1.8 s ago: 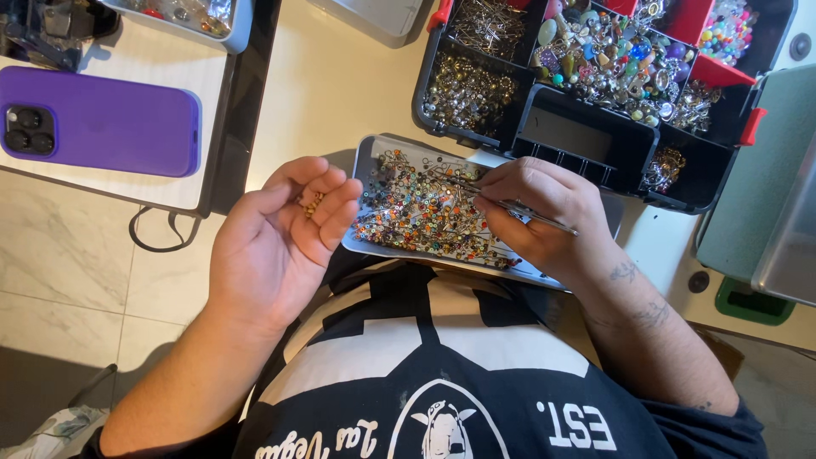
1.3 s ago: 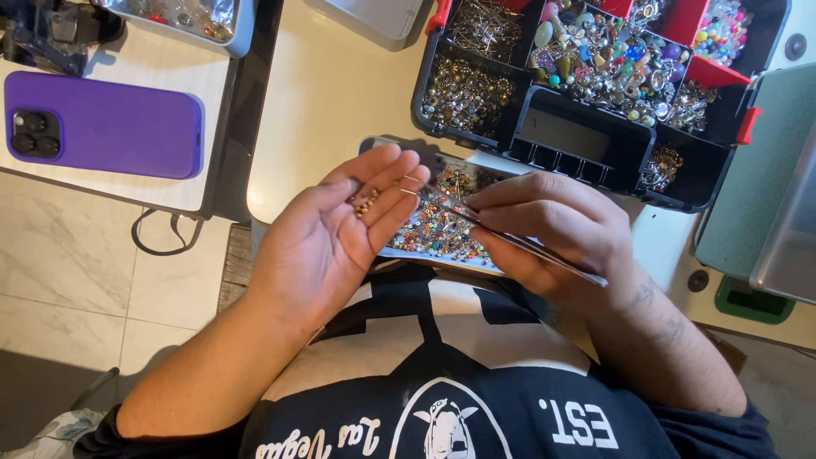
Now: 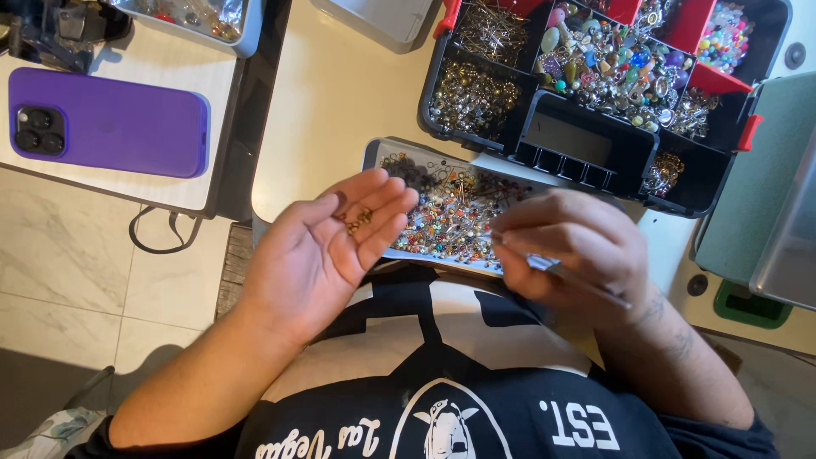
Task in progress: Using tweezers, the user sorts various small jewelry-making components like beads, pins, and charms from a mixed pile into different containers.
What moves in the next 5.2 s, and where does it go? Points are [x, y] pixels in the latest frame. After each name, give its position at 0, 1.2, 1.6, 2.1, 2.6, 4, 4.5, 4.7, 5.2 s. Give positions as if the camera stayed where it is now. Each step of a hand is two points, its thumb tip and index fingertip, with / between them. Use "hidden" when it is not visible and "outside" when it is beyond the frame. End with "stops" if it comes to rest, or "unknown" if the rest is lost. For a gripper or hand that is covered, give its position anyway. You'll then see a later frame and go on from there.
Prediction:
metal tweezers: [546, 264] [522, 236] [507, 231] [554, 201] [510, 211] [487, 183] [478, 192] [479, 190] [458, 174]
handful of small gold beads: [358, 221] [336, 219] [348, 190] [310, 188] [317, 195] [323, 201] stops
left hand: [338, 201]/[382, 177] [312, 203]/[357, 174] [325, 173]/[367, 143] [285, 174]/[309, 155] [291, 178]/[323, 167] [299, 186]/[338, 163] [298, 186]/[337, 164] [296, 186]/[335, 166] [302, 189]/[342, 171]
right hand: [492, 248]/[506, 239] [480, 218]/[495, 220] [489, 238]/[484, 212] [497, 202]/[507, 190] [473, 201]/[478, 198] [459, 186]/[461, 179] [447, 191]/[451, 186] [451, 190]/[452, 184] [442, 179]/[443, 176]

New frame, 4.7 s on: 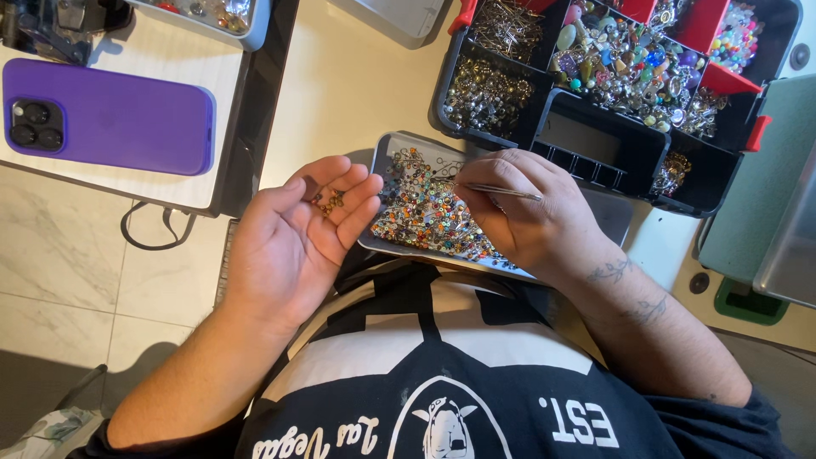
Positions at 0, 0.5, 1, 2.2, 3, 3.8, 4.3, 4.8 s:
metal tweezers: [490, 189] [469, 172] [476, 173] [493, 210] [504, 237] [469, 210] [486, 202] [477, 213]
handful of small gold beads: [329, 201] [334, 202] [332, 203] [302, 205] [346, 208] [303, 193] [313, 199] [317, 200]
left hand: [302, 184]/[341, 163] [308, 187]/[349, 169] [307, 185]/[349, 170] [283, 193]/[303, 160] [326, 194]/[371, 166] [283, 182]/[316, 156] [292, 186]/[340, 160] [295, 186]/[339, 159]
right hand: [461, 189]/[463, 183] [452, 178]/[454, 175] [453, 180]/[454, 172] [451, 217]/[452, 202] [450, 233]/[452, 215] [429, 211]/[432, 198] [445, 206]/[447, 192] [442, 217]/[438, 200]

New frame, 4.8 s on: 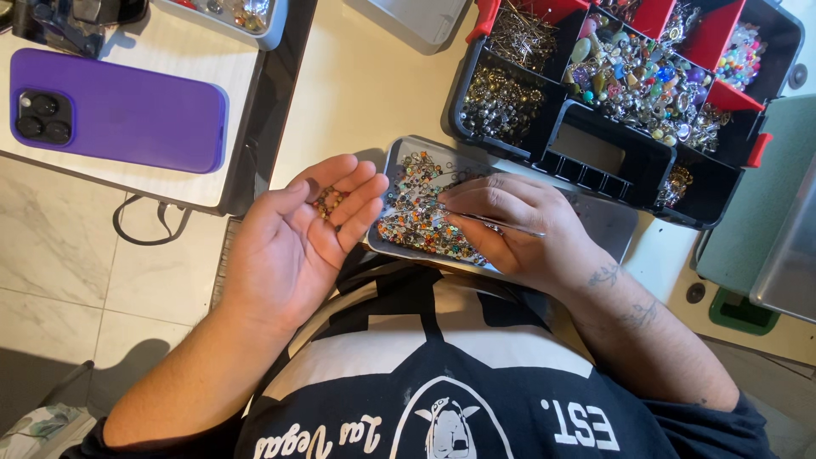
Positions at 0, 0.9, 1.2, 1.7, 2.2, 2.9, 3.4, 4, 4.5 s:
metal tweezers: [487, 221] [500, 210] [505, 210] [507, 233] [494, 210] [590, 192] [588, 188] [589, 151] [587, 166]
left hand: [306, 188]/[351, 163] [309, 189]/[355, 166] [312, 191]/[357, 165] [311, 185]/[356, 160] [302, 183]/[345, 158] [303, 182]/[345, 160] [298, 180]/[334, 158] [298, 183]/[333, 163] [295, 183]/[333, 165]
right hand: [452, 223]/[449, 206] [460, 218]/[459, 198] [464, 214]/[465, 201] [444, 227]/[447, 209] [450, 214]/[449, 201] [536, 184]/[539, 173] [530, 168]/[545, 154] [533, 148]/[539, 127] [523, 165]/[535, 146]

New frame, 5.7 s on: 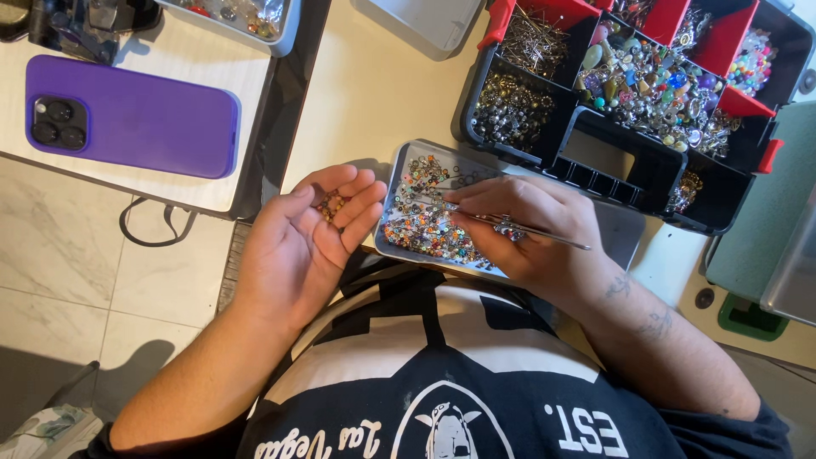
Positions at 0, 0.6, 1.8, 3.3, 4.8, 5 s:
metal tweezers: [507, 224] [515, 226] [508, 273] [524, 231] [503, 280] [492, 278]
handful of small gold beads: [330, 207] [331, 204] [332, 206] [370, 228] stops
left hand: [312, 191]/[351, 173] [315, 191]/[355, 169] [310, 190]/[353, 173] [351, 211]/[403, 192] [350, 216]/[401, 190] [350, 214]/[398, 187]
right hand: [450, 225]/[462, 211] [458, 229]/[465, 210] [468, 249]/[481, 250] [506, 230]/[511, 225] [469, 276]/[478, 273] [455, 276]/[467, 270]

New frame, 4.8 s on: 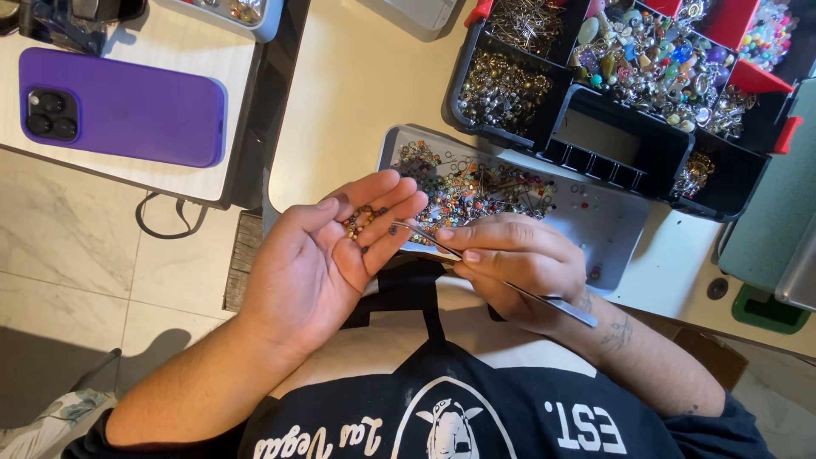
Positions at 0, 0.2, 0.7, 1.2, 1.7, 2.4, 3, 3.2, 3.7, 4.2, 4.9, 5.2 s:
metal tweezers: [495, 272] [483, 270] [574, 226] [531, 229] [517, 237] [468, 244] [481, 238] [495, 244] [491, 235] [457, 263] [462, 247] [493, 251]
handful of small gold beads: [361, 222] [359, 220] [335, 206] [319, 201] [307, 209] [328, 206] [320, 210] [330, 211] [332, 209] [326, 208] [328, 209] [339, 212]
left hand: [338, 207]/[392, 180] [339, 205]/[390, 177] [309, 195]/[351, 164] [311, 191]/[332, 175] [304, 197]/[321, 157] [311, 183]/[344, 149] [302, 190]/[339, 155] [317, 191]/[354, 160] [325, 191]/[352, 158] [310, 188]/[343, 163] [308, 188]/[347, 165] [321, 188]/[366, 159]
right hand: [460, 267]/[469, 264] [446, 268]/[457, 261] [525, 217]/[536, 212] [488, 217]/[493, 211] [470, 234]/[476, 215] [423, 242]/[427, 225] [430, 233]/[434, 221] [439, 238]/[448, 225] [434, 242]/[440, 215] [419, 262]/[424, 251] [426, 251]/[428, 236] [433, 243]/[445, 227]

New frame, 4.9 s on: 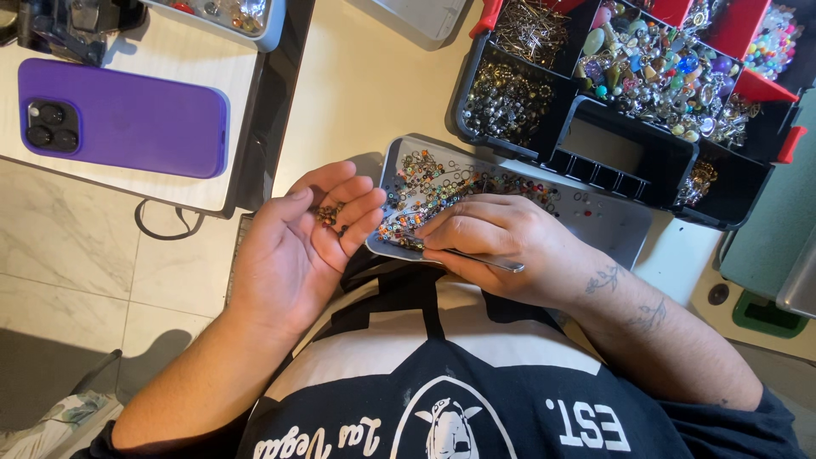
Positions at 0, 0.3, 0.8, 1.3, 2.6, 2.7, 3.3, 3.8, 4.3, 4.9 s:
metal tweezers: [467, 255] [500, 263] [494, 259] [476, 256] [492, 245] [517, 250] [479, 264] [468, 257] [472, 252] [469, 249]
left hand: [310, 195]/[350, 171] [324, 196]/[369, 166] [303, 190]/[343, 157] [316, 188]/[357, 160] [313, 199]/[357, 170] [319, 200]/[367, 173] [307, 194]/[339, 165] [317, 194]/[357, 171] stops
right hand: [430, 259]/[432, 244] [439, 254]/[451, 238] [448, 271]/[448, 249] [436, 265]/[437, 252] [441, 253]/[443, 240] [453, 251]/[461, 240] [438, 272]/[434, 251] [430, 266]/[431, 251] [432, 261]/[433, 248] [432, 257]/[430, 245]

